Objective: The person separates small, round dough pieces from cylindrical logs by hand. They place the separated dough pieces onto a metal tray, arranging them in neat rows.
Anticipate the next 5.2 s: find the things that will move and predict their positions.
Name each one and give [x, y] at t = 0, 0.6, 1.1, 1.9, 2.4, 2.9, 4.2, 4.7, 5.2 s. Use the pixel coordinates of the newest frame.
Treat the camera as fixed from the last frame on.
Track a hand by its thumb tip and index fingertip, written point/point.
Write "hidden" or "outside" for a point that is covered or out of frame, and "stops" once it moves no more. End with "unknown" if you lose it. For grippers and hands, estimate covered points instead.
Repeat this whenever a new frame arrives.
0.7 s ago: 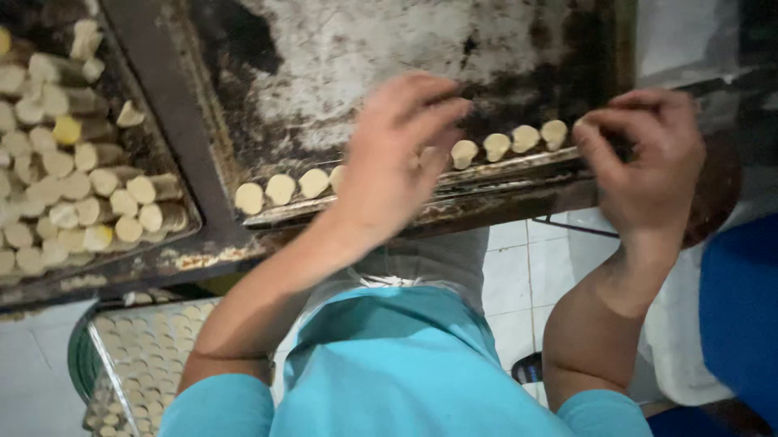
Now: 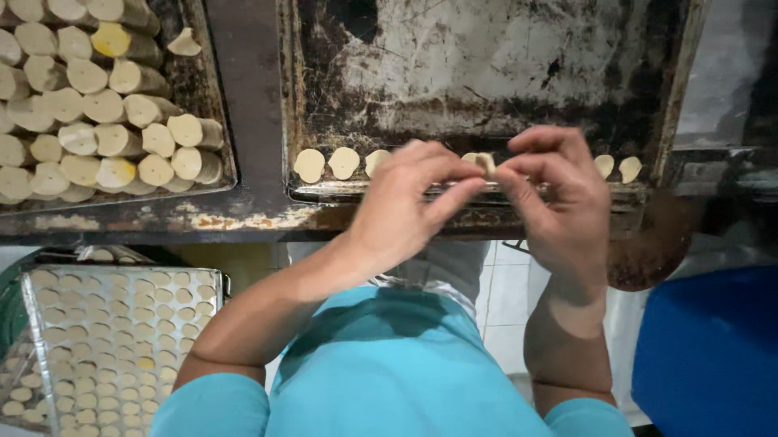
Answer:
sliced dough log: [194, 131] [194, 131] [194, 131] [194, 131] [194, 131] [194, 131] [272, 170] [273, 189] [237, 192]
round dough slice: [470, 161] [492, 159] [546, 161] [542, 154] [528, 154] [524, 161] [447, 188] stops
round dough slice: [486, 164] [494, 167] [549, 153] [544, 153] [554, 172] stops
thin dough slice: hidden hidden hidden hidden hidden hidden [284, 165] [308, 152] [267, 170]
left hand: [473, 186]/[471, 171] [481, 180]/[480, 170] [490, 175]/[492, 168] [502, 167]/[506, 152] [483, 179]/[493, 160] [477, 175]/[484, 161] [286, 181]/[275, 147] [300, 180]/[296, 172] [263, 180]/[264, 180]
right hand: [498, 175]/[504, 168] [509, 173]/[511, 169] [574, 147]/[577, 156] [546, 158]/[555, 163] [670, 165]/[672, 162] [626, 169]/[634, 169] [299, 178]/[300, 170] [318, 166]/[322, 160] [306, 166]/[310, 154]

